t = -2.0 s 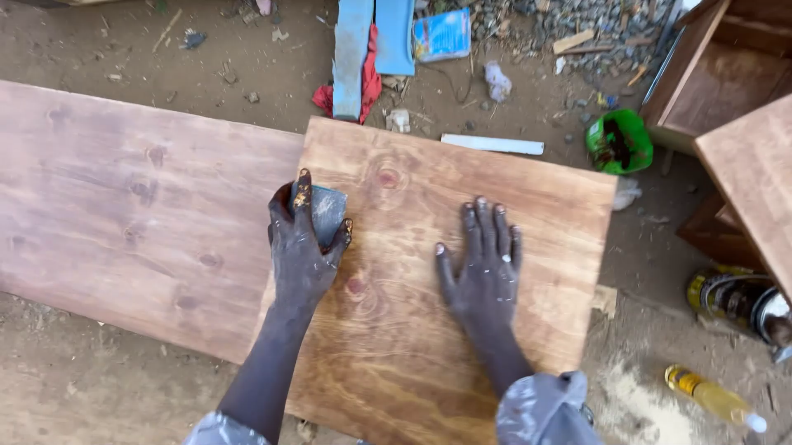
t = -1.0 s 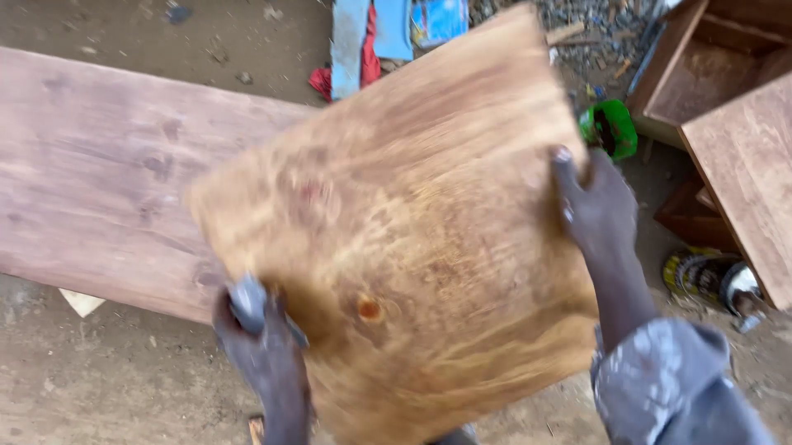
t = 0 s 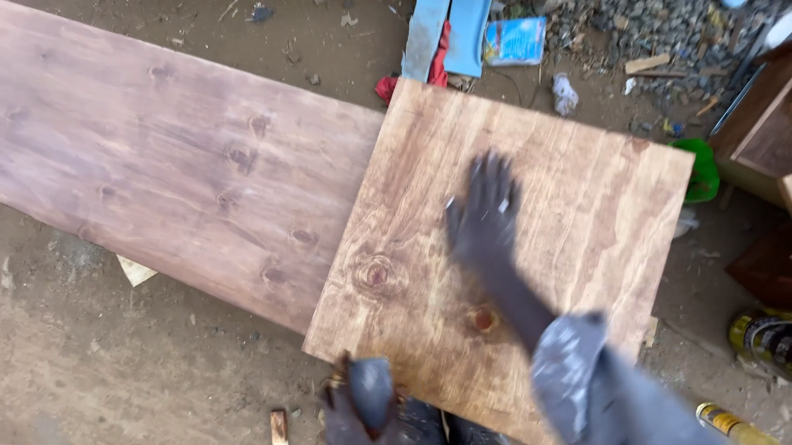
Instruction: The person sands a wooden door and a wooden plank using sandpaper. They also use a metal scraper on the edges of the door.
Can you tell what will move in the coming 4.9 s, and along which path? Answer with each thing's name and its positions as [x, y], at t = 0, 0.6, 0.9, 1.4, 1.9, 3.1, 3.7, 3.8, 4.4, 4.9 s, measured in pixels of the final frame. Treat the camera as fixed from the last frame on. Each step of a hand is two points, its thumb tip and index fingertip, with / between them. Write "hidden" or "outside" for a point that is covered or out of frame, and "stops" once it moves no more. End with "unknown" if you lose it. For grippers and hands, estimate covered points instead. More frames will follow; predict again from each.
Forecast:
square plywood panel: [495, 266] [507, 251] stops
dark blue-grey sandpaper piece: [370, 388] [362, 304] [436, 72] [412, 92] [398, 136] hidden [449, 112] [399, 258] [382, 292] [386, 250]
left hand: [399, 390]/[336, 352] [378, 347]/[382, 285] [459, 92]/[448, 55] [438, 113]/[424, 74] [425, 162]/[409, 121] unknown
right hand: [451, 198]/[480, 155] [431, 182]/[451, 146] [430, 192]/[446, 158] [436, 192]/[446, 159] [433, 194]/[446, 161] [443, 195]/[450, 165] [464, 200]/[483, 172] [463, 199]/[480, 171] [465, 199]/[485, 175] [451, 196]/[474, 171]

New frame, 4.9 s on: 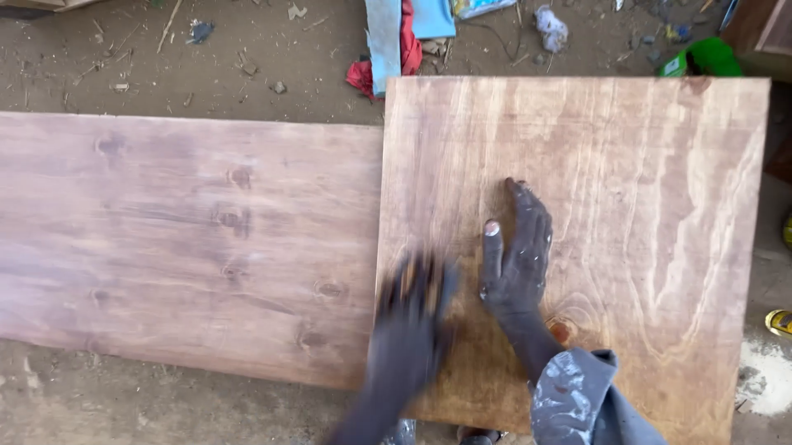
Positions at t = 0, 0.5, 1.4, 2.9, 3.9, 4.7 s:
dark blue-grey sandpaper piece: [428, 287] [444, 198] [471, 145] [429, 390] [519, 346] [524, 342]
left hand: [463, 308]/[452, 250] [468, 223]/[451, 174] [506, 175]/[498, 134] [462, 368]/[435, 319] [529, 372]/[502, 323] [457, 240]/[421, 203]
right hand: [499, 224]/[514, 183] [493, 225]/[514, 183] [542, 226]/[551, 181] [543, 259]/[545, 215] [628, 426]/[642, 310] [480, 353]/[498, 305]

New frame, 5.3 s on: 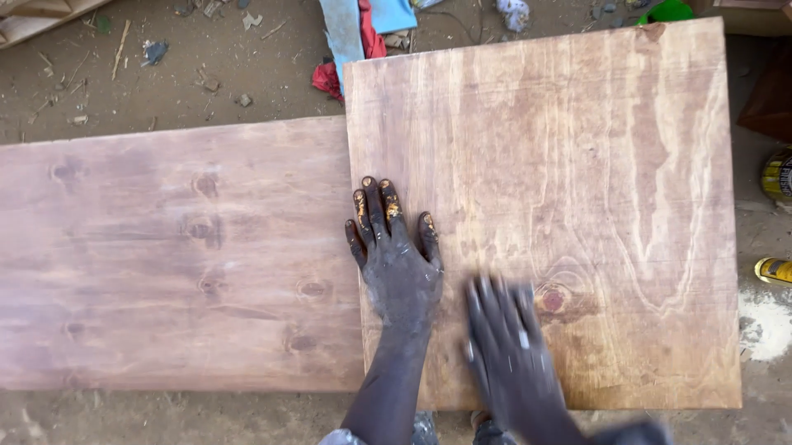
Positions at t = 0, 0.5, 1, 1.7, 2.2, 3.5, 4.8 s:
dark blue-grey sandpaper piece: [505, 315] [491, 126] hidden hidden [464, 52] [524, 72] [618, 117]
right hand: [464, 344]/[466, 289] [444, 145]/[458, 92] [465, 95]/[470, 66] unknown

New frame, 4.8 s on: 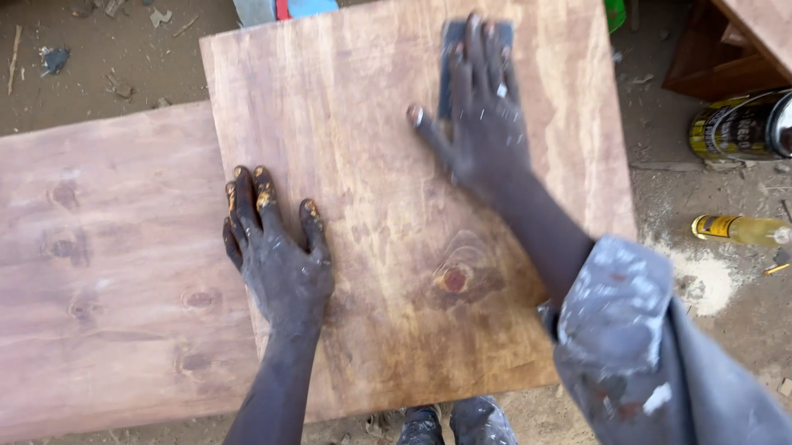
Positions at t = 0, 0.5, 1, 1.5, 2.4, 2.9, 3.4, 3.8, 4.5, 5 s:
square plywood panel: [427, 204] [444, 207] [417, 218] [400, 214] [418, 202] [406, 209] [410, 215] [413, 207] stops
dark blue-grey sandpaper piece: [474, 68] [469, 103] [469, 103] [455, 82] [544, 24] outside [551, 23] [545, 37] [539, 29] outside
left hand: [306, 208]/[261, 173] [305, 206]/[263, 171] [267, 196]/[211, 196] [482, 132]/[443, 87] [545, 78]/[533, 25] [540, 25]/outside [548, 71]/[538, 16] [543, 87]/[530, 40] [544, 76]/[522, 34] [541, 27]/outside
right hand: [416, 109]/[454, 41] outside [577, 57]/[588, 71] [573, 21]/[578, 14] outside outside outside outside outside outside

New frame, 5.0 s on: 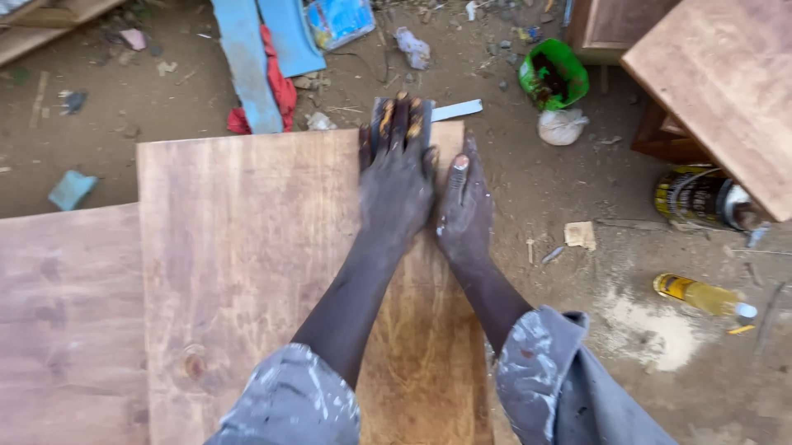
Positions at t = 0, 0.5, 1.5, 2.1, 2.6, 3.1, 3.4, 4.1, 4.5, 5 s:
dark blue-grey sandpaper piece: [402, 129] [408, 204] [410, 194] [415, 190] [410, 165] [405, 145] [389, 182] [384, 195] [327, 131] [318, 125]
left hand: [437, 161]/[422, 118] [433, 218]/[428, 171] [436, 207]/[429, 160] [439, 201]/[430, 155] [444, 188]/[426, 139] [446, 183]/[429, 136] [423, 199]/[412, 152] [418, 224]/[396, 173] [371, 179]/[336, 138] [362, 175]/[331, 133]
right hand: [465, 159]/[471, 135] [469, 151]/[467, 127] [472, 154]/[466, 131] [473, 156]/[464, 134] [473, 156]/[466, 135] [476, 157]/[469, 136] [473, 164]/[469, 139] [475, 167]/[466, 136] [437, 175]/[459, 140] [395, 188]/[428, 135]

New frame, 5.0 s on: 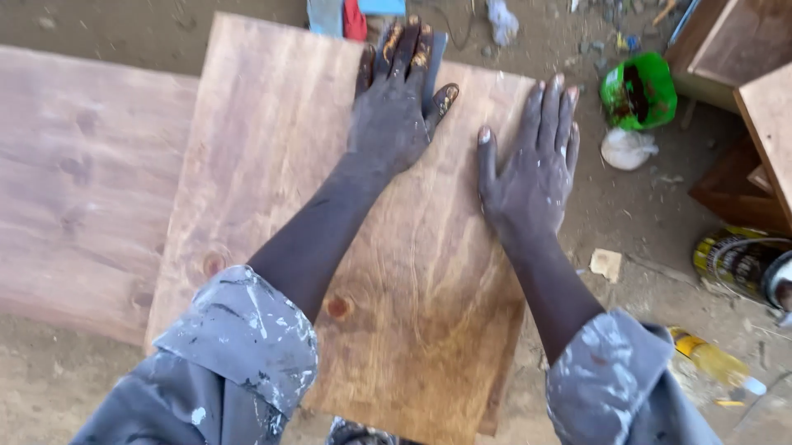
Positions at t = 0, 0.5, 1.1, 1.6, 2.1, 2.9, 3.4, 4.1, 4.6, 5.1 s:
dark blue-grey sandpaper piece: [411, 59] [429, 70] [424, 164] [408, 362] [513, 268] [514, 255] [545, 142] [535, 191] [520, 203] [508, 262]
left hand: [448, 123]/[432, 66] [458, 128]/[448, 73] [449, 196]/[449, 140] [370, 373]/[376, 326] [425, 213]/[415, 179] [431, 189]/[402, 146] [434, 193]/[405, 149] [433, 194]/[403, 149] [435, 187]/[404, 146] [435, 182]/[400, 139]
right hand: [488, 143]/[541, 97] [494, 145]/[543, 103] [514, 142]/[547, 100] [618, 178]/[607, 124] [460, 289]/[490, 233] [471, 265]/[516, 217] [501, 140]/[560, 97] [484, 198]/[536, 154] [476, 201]/[539, 160] [461, 262]/[528, 227]

